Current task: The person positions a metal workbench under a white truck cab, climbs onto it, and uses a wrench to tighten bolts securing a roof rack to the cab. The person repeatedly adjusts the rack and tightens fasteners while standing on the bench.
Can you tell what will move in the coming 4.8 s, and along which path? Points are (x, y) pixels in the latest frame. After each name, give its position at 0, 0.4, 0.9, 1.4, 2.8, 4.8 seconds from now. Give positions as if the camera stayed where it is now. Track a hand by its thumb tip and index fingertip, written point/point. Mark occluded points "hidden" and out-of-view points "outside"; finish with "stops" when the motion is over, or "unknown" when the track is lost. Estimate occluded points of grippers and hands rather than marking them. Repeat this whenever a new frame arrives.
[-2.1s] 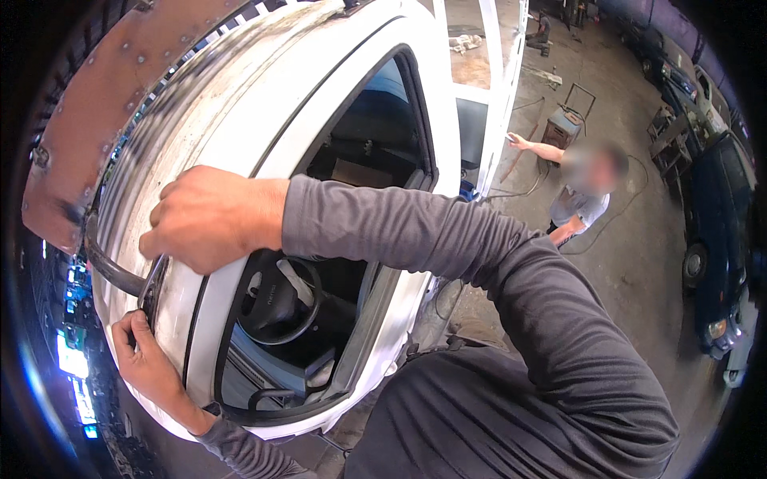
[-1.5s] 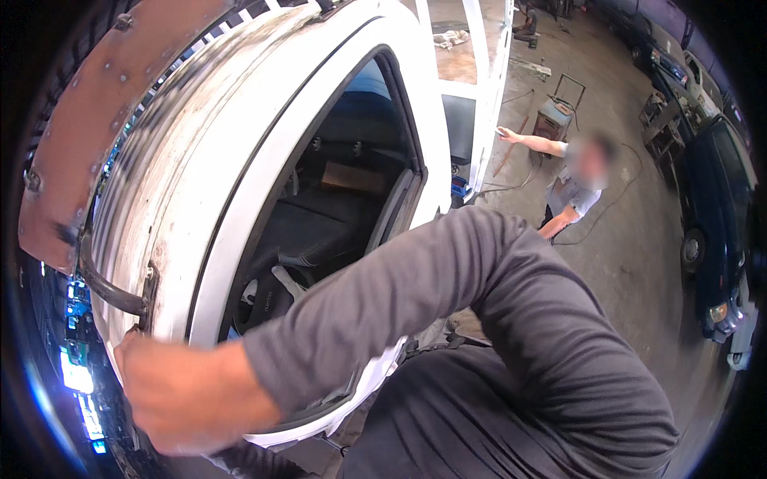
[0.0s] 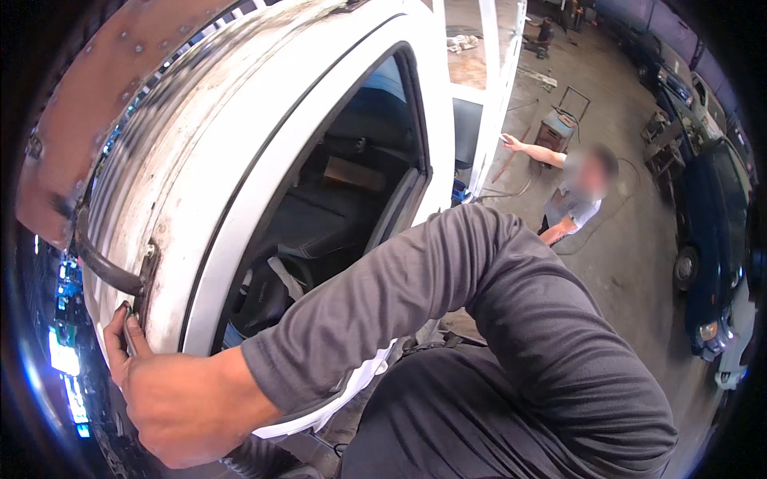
silver offset ring wrench: (129, 316) (133, 339) (138, 311) (152, 363) (133, 293) (121, 172)
right hand: (149, 380)/(142, 348) (187, 387)/(173, 369) (192, 322)/(169, 320) (193, 373)/(174, 378) (142, 269)/(141, 260) (166, 170)/(152, 164)

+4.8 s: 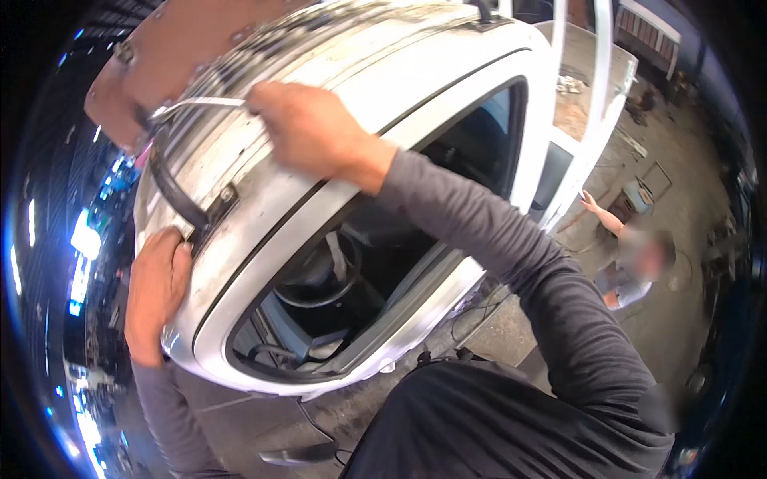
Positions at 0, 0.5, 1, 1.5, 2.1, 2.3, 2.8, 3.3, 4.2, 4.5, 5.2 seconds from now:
silver offset ring wrench: (228, 103) (271, 65) (276, 53) (294, 37) (251, 99) (254, 147) (265, 145) (275, 132) (239, 155) stops
left hand: (182, 245)/(179, 246) (194, 232)/(188, 245) (201, 231)/(194, 243) (203, 227)/(195, 231) (198, 235)/(197, 229) (203, 228)/(195, 230) (199, 240)/(202, 226) (200, 249)/(201, 233) (177, 247)/(172, 245) (178, 247)/(171, 245) (174, 246)/(165, 248)
right hand: (275, 118)/(263, 108) (298, 85)/(290, 81) (307, 83)/(293, 78) (317, 71)/(304, 70) (311, 95)/(267, 90) (313, 125)/(265, 128) (319, 121)/(275, 129) (277, 131)/(296, 114) (252, 146)/(262, 126) stops

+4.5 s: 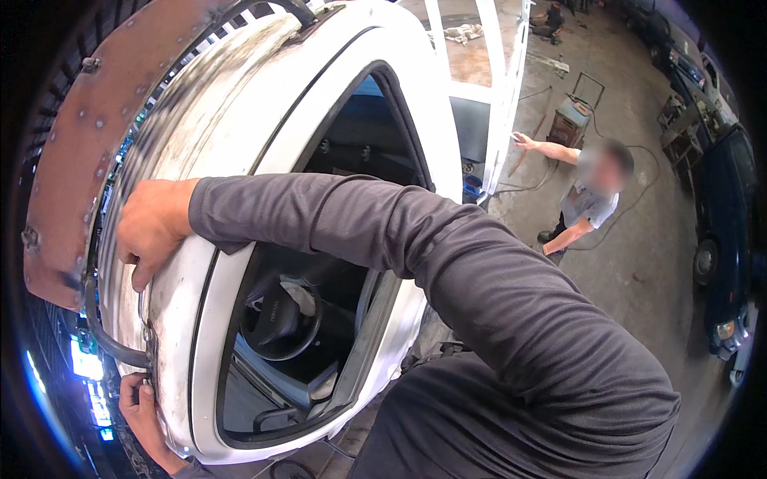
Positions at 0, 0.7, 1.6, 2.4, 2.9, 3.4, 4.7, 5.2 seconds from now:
silver offset ring wrench: (140, 299) (141, 300) (143, 296) (141, 301) (142, 296) (150, 283) stops
right hand: (146, 288)/(148, 260) (146, 288)/(148, 261) (146, 287)/(149, 260) (145, 290)/(148, 264) (147, 285)/(155, 256) (149, 270)/(159, 236) stops

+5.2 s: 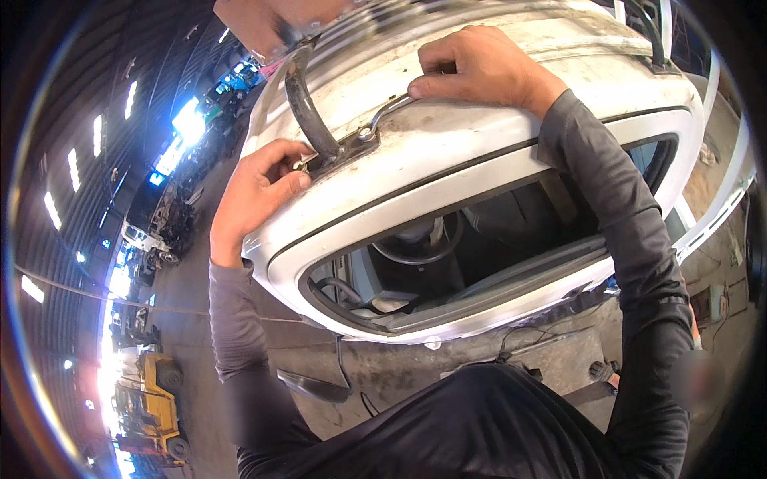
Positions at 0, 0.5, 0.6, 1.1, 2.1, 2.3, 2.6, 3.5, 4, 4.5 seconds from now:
silver offset ring wrench: (403, 99) (403, 101) (401, 102) (399, 100) (396, 95) (363, 113) (382, 97) (374, 109) (365, 86) (490, 64)
short metal bolt: (300, 165) (303, 161) (274, 149) (690, 211) (710, 313) (605, 320) hidden hidden hidden hidden
left hand: (306, 173)/(302, 163) (299, 169)/(300, 155) (271, 154)/(272, 140) (678, 240)/(693, 148) (702, 312)/(715, 263) (622, 321)/(626, 303) (444, 346)/(449, 347) (455, 388)/(457, 384) (405, 333)/(411, 321) (370, 132)/(361, 118)
right hand: (418, 88)/(447, 77) (417, 89)/(445, 77) (416, 89)/(444, 78) (428, 69)/(428, 50) (397, 97)/(414, 79) (413, 93)/(428, 78) (400, 93)/(414, 78) (376, 123)/(371, 114) (379, 90)/(359, 82) (408, 109)/(388, 106)

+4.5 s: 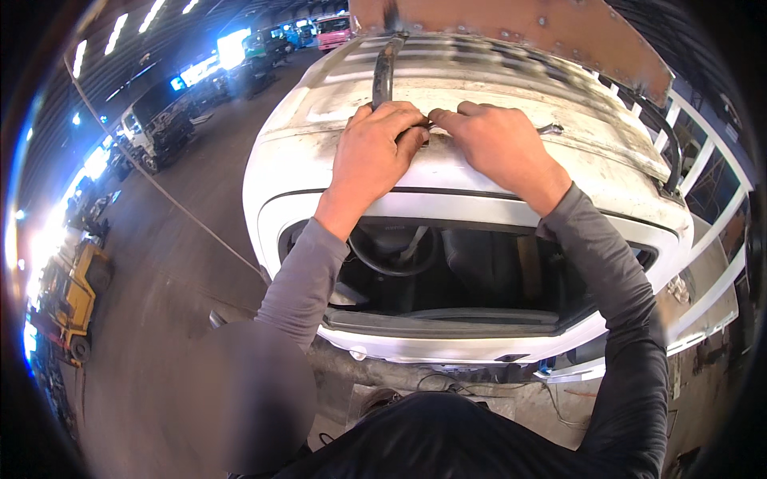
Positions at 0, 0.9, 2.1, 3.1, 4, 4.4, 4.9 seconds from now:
silver offset ring wrench: (539, 131) (451, 115) (563, 173) (396, 128) (375, 147) (392, 134) (413, 118)
left hand: (421, 134)/(419, 119) (435, 134)/(428, 128) (412, 141)/(419, 127) (378, 128)/(380, 116) (376, 134)/(377, 127) (367, 114)/(363, 101) (392, 117)/(386, 110)
right hand: (460, 131)/(445, 121) (447, 108)/(443, 104) (438, 163)/(437, 146) (673, 198)/(670, 188) (675, 135)/(673, 132) (495, 171)/(494, 141) (439, 148)/(448, 146)

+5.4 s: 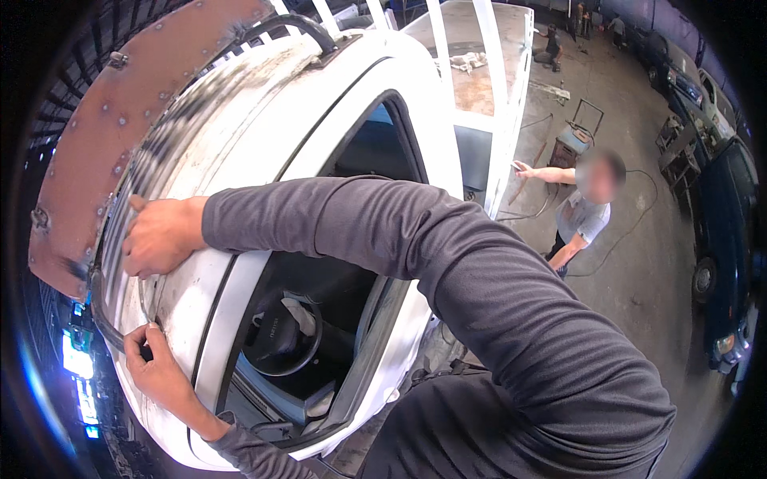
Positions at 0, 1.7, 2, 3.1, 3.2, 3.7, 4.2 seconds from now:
silver offset ring wrench: (143, 291) (171, 227) (159, 304) (158, 310) (163, 307) (154, 311) (181, 300)
right hand: (147, 281)/(145, 278) (181, 302)/(179, 294) (177, 277)/(168, 282) (178, 290)/(163, 285) (182, 287)/(170, 283) (177, 297)/(166, 291) (117, 86)/(107, 77)

